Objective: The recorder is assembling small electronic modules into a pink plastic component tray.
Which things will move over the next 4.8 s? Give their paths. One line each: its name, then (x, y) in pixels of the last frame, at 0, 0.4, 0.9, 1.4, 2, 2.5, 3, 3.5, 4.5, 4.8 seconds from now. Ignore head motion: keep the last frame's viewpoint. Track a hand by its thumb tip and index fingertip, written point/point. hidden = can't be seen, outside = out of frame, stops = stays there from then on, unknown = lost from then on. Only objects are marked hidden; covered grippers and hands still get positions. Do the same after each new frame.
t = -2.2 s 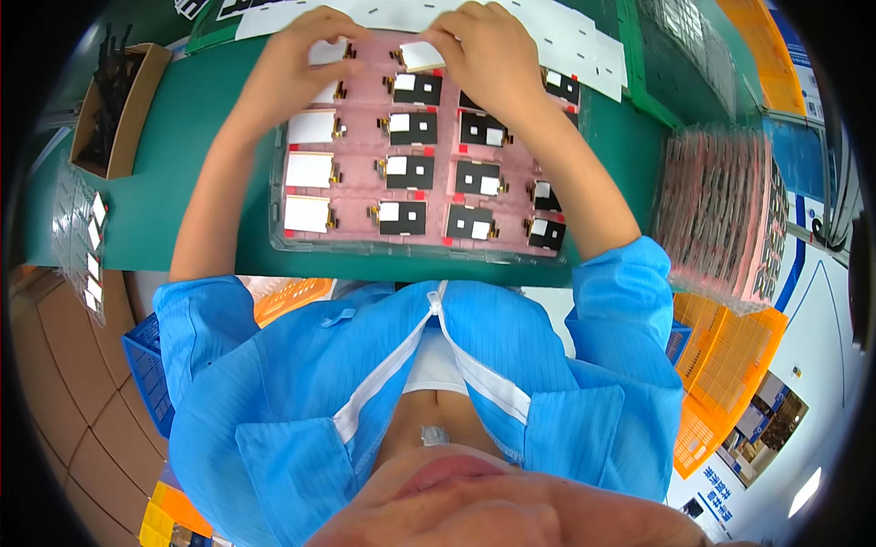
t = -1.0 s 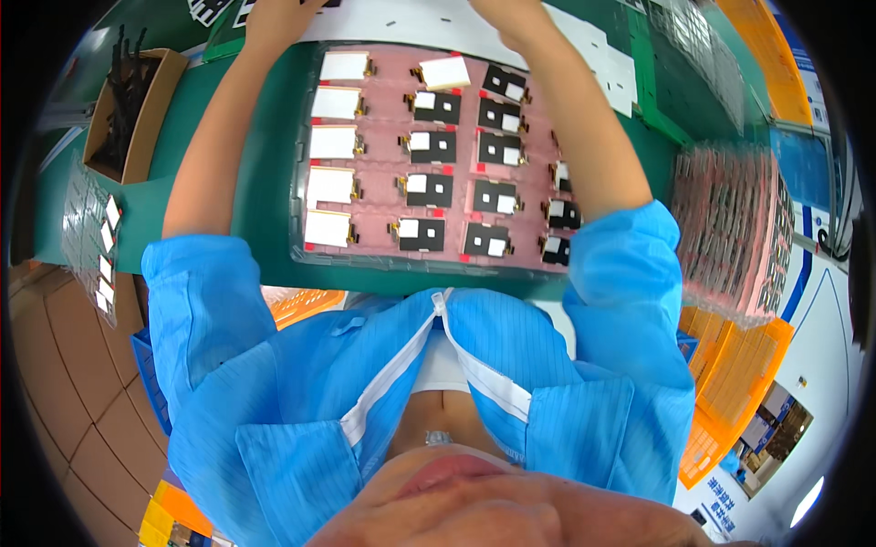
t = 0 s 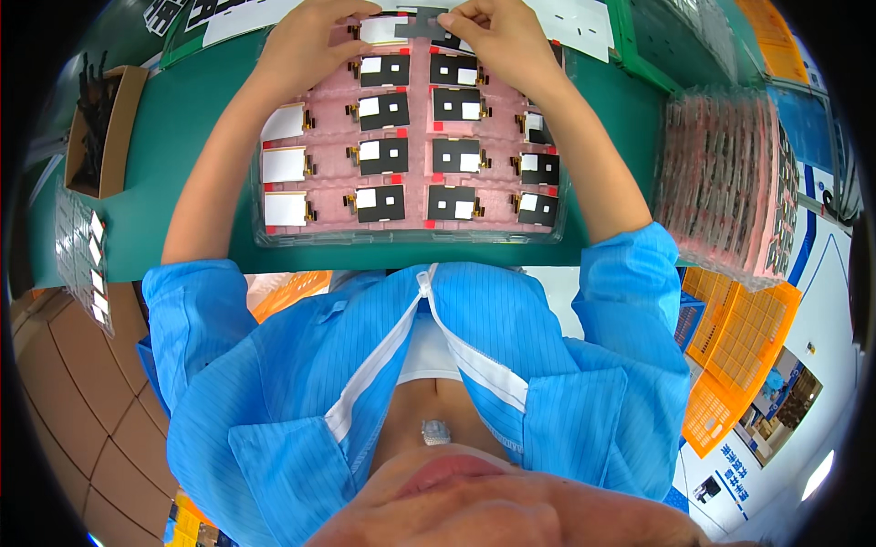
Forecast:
black die-cut adhesive film: (423, 23) (396, 26) (389, 29) stops
left hand: (383, 44)/(389, 13) (359, 63)/(357, 25) (361, 59)/(358, 26) (362, 58)/(357, 26) (359, 58)/(355, 28) (357, 58)/(355, 29) (360, 55)/(362, 21) (300, 15)/outside outside outside
right hand: (444, 15)/(447, 3) (415, 19)/(419, 14) (411, 22)/(417, 17) (410, 20)/(417, 16) (409, 20)/(415, 15) (407, 23)/(416, 15) (411, 31)/(422, 23) outside outside (281, 14)/(283, 9)

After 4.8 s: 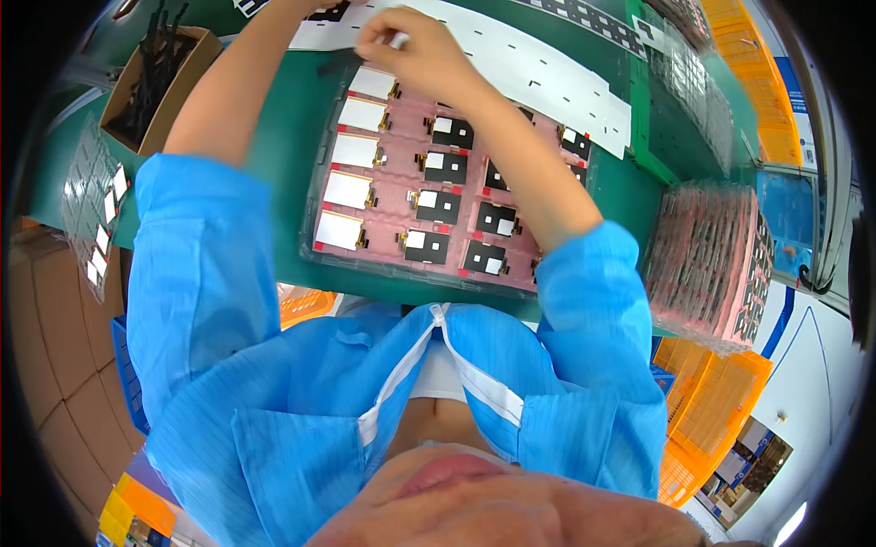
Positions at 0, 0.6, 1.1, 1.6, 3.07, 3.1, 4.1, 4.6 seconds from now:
black die-cut adhesive film: (339, 62) (395, 208) (361, 226) (420, 216) (544, 199) (545, 200) (430, 210) (333, 240)
left hand: (351, 4)/(350, 1) (311, 224)/(312, 194) (331, 246)/(333, 208) (324, 245)/(323, 205) (324, 241)/(322, 204) (324, 241)/(322, 204) (329, 246)/(324, 204) (342, 252)/(332, 206)
right hand: (361, 47)/(364, 44) (419, 192)/(423, 178) (385, 211)/(386, 190) (436, 214)/(434, 193) (524, 203)/(546, 200) (523, 202)/(545, 198) (443, 207)/(446, 193) (357, 222)/(359, 211)

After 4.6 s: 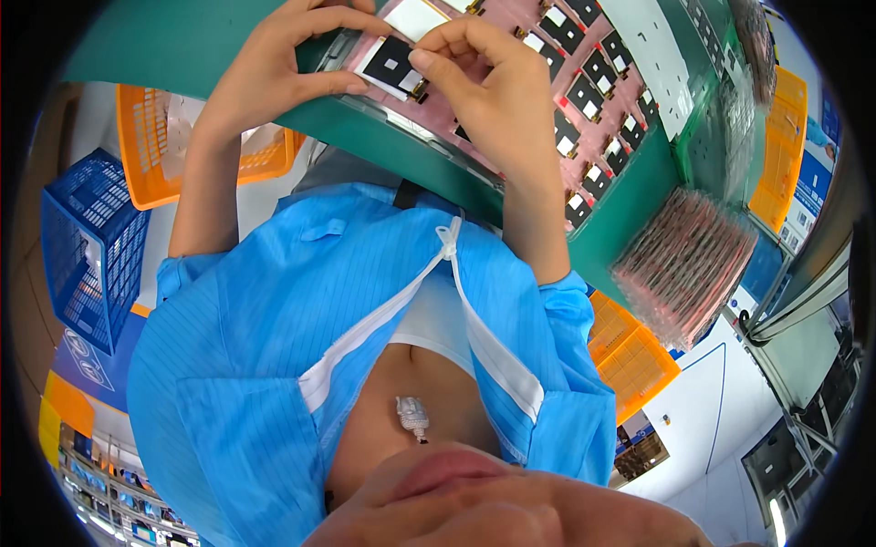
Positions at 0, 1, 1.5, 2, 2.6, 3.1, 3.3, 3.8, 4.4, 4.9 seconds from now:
left hand: (375, 90)/(388, 30) (373, 94)/(384, 34) (372, 93)/(386, 33) (370, 93)/(384, 34) (371, 83)/(391, 29) (339, 60)/(361, 18) outside unknown
right hand: (412, 61)/(420, 50) (406, 59)/(414, 54) (407, 58)/(418, 59) (407, 60)/(419, 58) (398, 65)/(429, 46) outside outside unknown

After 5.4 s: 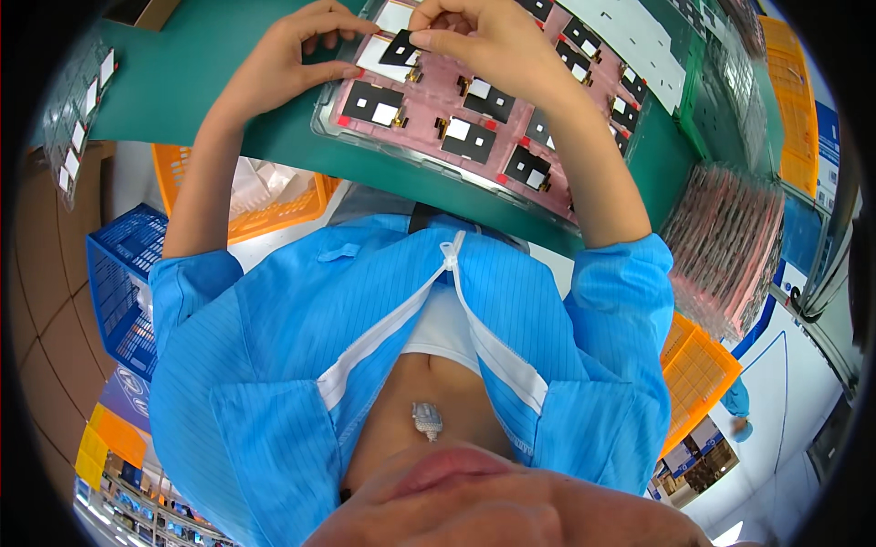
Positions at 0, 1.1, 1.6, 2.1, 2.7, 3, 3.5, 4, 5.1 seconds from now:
black die-cut adhesive film: (402, 51) (388, 58) (385, 59) (376, 54) (382, 59) (390, 57) stops
left hand: (346, 70)/(370, 38) (358, 79)/(373, 36) (350, 74)/(361, 42) (356, 78)/(375, 38) (353, 79)/(375, 42) (352, 78)/(374, 40) (354, 78)/(376, 44) (350, 76)/(365, 53) outside
right hand: (418, 48)/(414, 34) (391, 46)/(403, 44) (386, 47)/(397, 43) (396, 58)/(397, 39) (384, 58)/(401, 44) (399, 45)/(406, 42) (402, 59)/(393, 46) (400, 57)/(382, 36) outside

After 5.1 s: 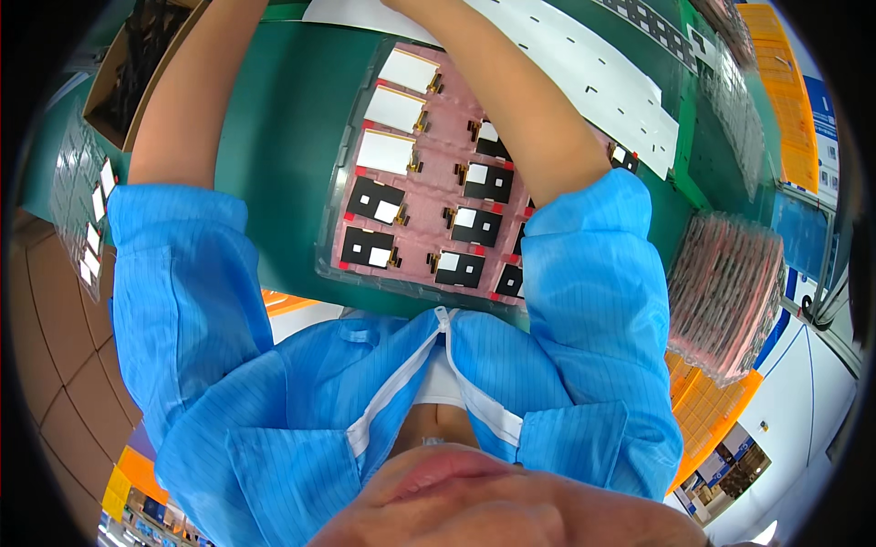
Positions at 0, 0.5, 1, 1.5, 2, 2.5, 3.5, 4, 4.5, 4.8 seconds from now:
black die-cut adhesive film: hidden hidden (413, 172) (424, 149) (425, 134) (412, 137) (388, 143) stops

